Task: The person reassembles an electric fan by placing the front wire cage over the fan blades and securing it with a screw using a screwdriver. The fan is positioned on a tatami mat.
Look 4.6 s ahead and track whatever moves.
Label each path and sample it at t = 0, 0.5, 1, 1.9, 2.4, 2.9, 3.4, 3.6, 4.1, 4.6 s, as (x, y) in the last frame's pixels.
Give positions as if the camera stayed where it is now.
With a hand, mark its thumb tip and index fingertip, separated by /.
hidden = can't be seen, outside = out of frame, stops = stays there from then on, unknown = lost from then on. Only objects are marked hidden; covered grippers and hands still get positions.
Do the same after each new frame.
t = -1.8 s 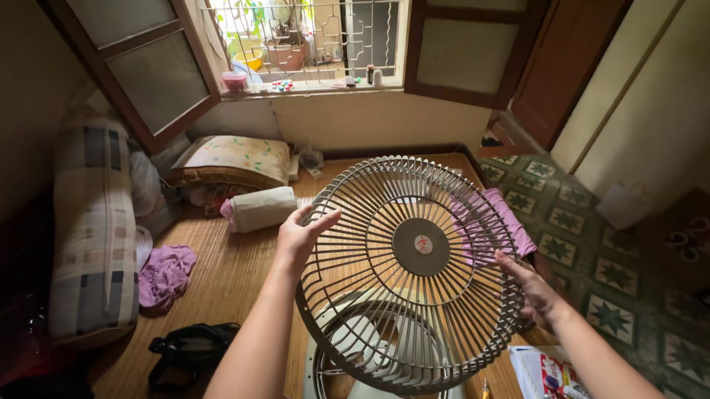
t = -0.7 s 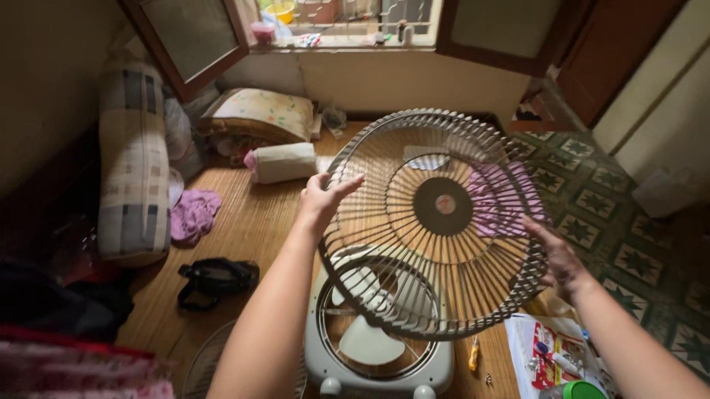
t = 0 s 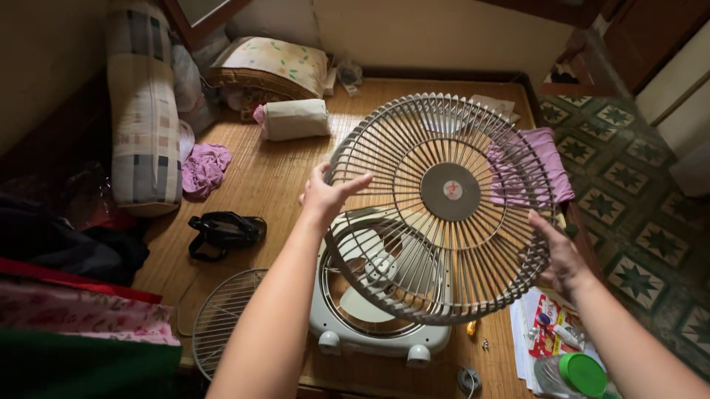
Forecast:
round wire fan cage with red-and-white hub sticker: (447, 201) (419, 195) (397, 210) (385, 235) (382, 238) (379, 245) (376, 255) (376, 258) stops
left hand: (370, 181)/(323, 165) (347, 178)/(309, 169) (335, 197)/(306, 192) (335, 228)/(315, 224) (335, 233)/(317, 231) (334, 240)/(317, 238) (333, 250)/(316, 247) stops
right hand: (533, 218)/(523, 221) (499, 211)/(495, 216) (465, 220)/(472, 222) (438, 242)/(446, 246) (430, 244)/(438, 247) (426, 250)/(433, 255) (419, 261)/(427, 264) (417, 264)/(425, 267) stops

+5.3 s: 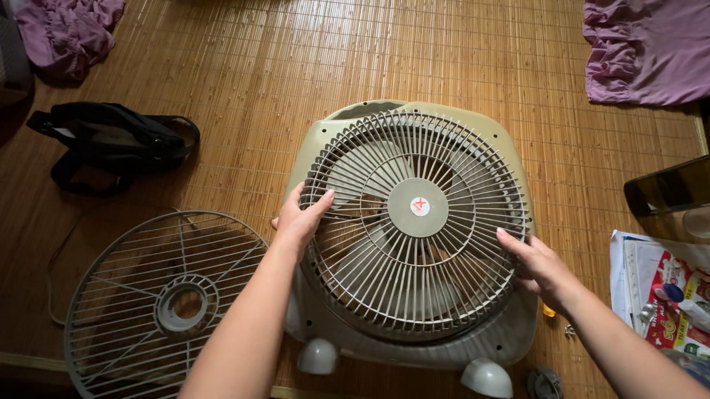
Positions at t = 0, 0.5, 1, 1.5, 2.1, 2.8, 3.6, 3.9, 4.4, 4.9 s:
left hand: (335, 196)/(305, 183) (341, 202)/(307, 184) (349, 216)/(304, 188) (349, 216)/(306, 189) (347, 213)/(303, 183) (363, 212)/(325, 174) (369, 251)/(332, 188) (368, 251)/(330, 187) (377, 250)/(349, 199) (415, 240)/(377, 214)
right hand: (504, 234)/(501, 236) (500, 234)/(497, 240) (502, 234)/(498, 238) (502, 233)/(499, 234) (501, 233)/(497, 235) (465, 241)/(499, 200) (459, 266)/(514, 211) (460, 267)/(514, 212) (462, 269)/(480, 226) (470, 281)/(479, 233)

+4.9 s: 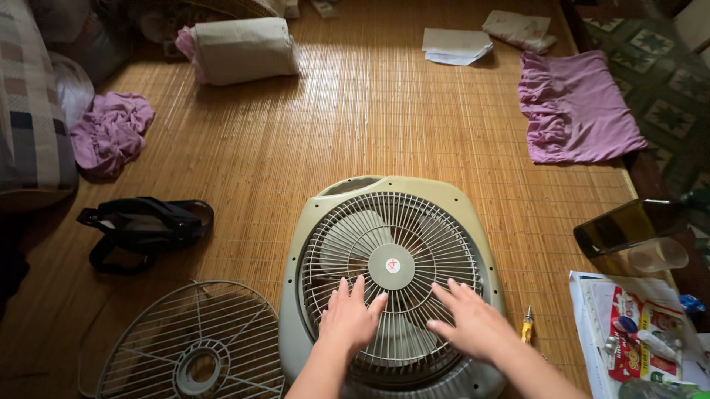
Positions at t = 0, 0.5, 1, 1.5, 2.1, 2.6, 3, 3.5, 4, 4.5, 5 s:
left hand: (383, 295)/(356, 275) (377, 258)/(369, 259) (384, 220)/(382, 236) (416, 187)/(405, 206) (393, 209)/(390, 233) (359, 229)/(358, 250) (352, 255)/(353, 277) (358, 281)/(350, 292) (348, 329)/(346, 312) stops
right hand: (431, 325)/(437, 285) (479, 279)/(480, 255) (520, 255)/(516, 239) (535, 228)/(527, 212) (505, 256)/(497, 239) (476, 283)/(472, 266) (446, 308)/(446, 292) (439, 325)/(445, 315) (437, 336)/(452, 329) (440, 334)/(454, 325) (439, 332)/(456, 320)

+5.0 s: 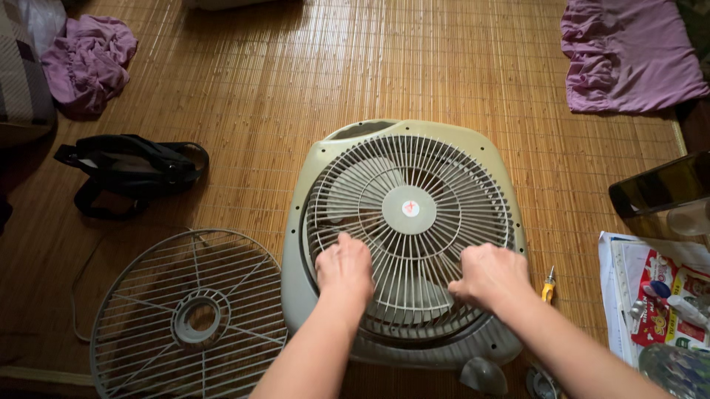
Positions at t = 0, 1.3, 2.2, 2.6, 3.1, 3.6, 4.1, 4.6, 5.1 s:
right hand: (456, 286)/(474, 275) (451, 290)/(473, 281) (474, 282)/(476, 276) (476, 278)/(477, 271) (470, 280)/(475, 278) (466, 285)/(470, 283) stops

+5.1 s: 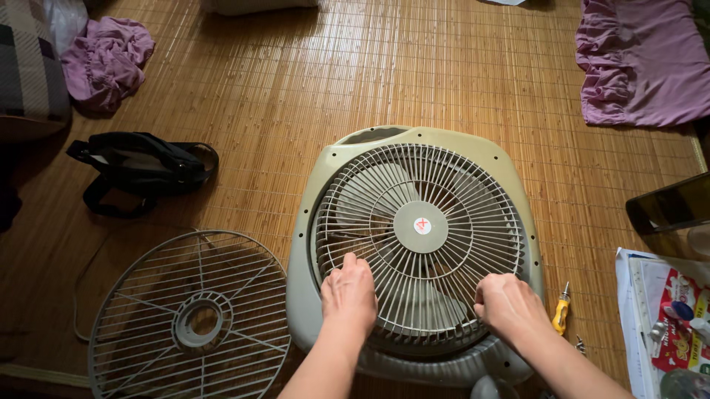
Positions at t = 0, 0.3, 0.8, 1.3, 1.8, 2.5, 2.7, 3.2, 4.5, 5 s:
left hand: (364, 296)/(360, 277) (366, 297)/(360, 275) (367, 295)/(361, 277) (367, 297)/(360, 277) (366, 296)/(361, 277) (364, 297)/(362, 276) (363, 285)/(364, 276) (415, 269)/(386, 264) (637, 237)/(561, 246) outside
right hand: (478, 305)/(482, 301) (477, 305)/(483, 302) (479, 304)/(485, 302) (478, 304)/(482, 301) (479, 302)/(484, 301) (476, 303)/(483, 301) (477, 301)/(485, 301) (484, 287)/(492, 285) outside outside

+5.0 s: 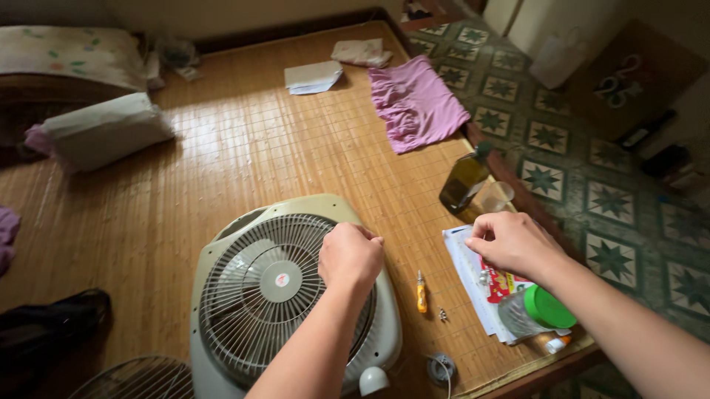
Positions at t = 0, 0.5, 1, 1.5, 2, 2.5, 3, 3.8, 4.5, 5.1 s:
left hand: (379, 241)/(373, 244) (408, 222)/(406, 234) (432, 238)/(431, 240) (441, 268)/(438, 268) (447, 281)/(443, 281) (442, 286)/(440, 285) (440, 288)/(437, 288) (435, 294)/(430, 291) (432, 291)/(428, 287) (435, 301)/(423, 303)
right hand: (470, 243)/(480, 245) (508, 240)/(530, 259) (506, 265)/(513, 265) (488, 293)/(491, 292) (467, 314)/(469, 312) (453, 327)/(456, 326) (448, 329)/(451, 325) (444, 321)/(451, 322) (444, 320)/(448, 316) (444, 313)/(446, 308)

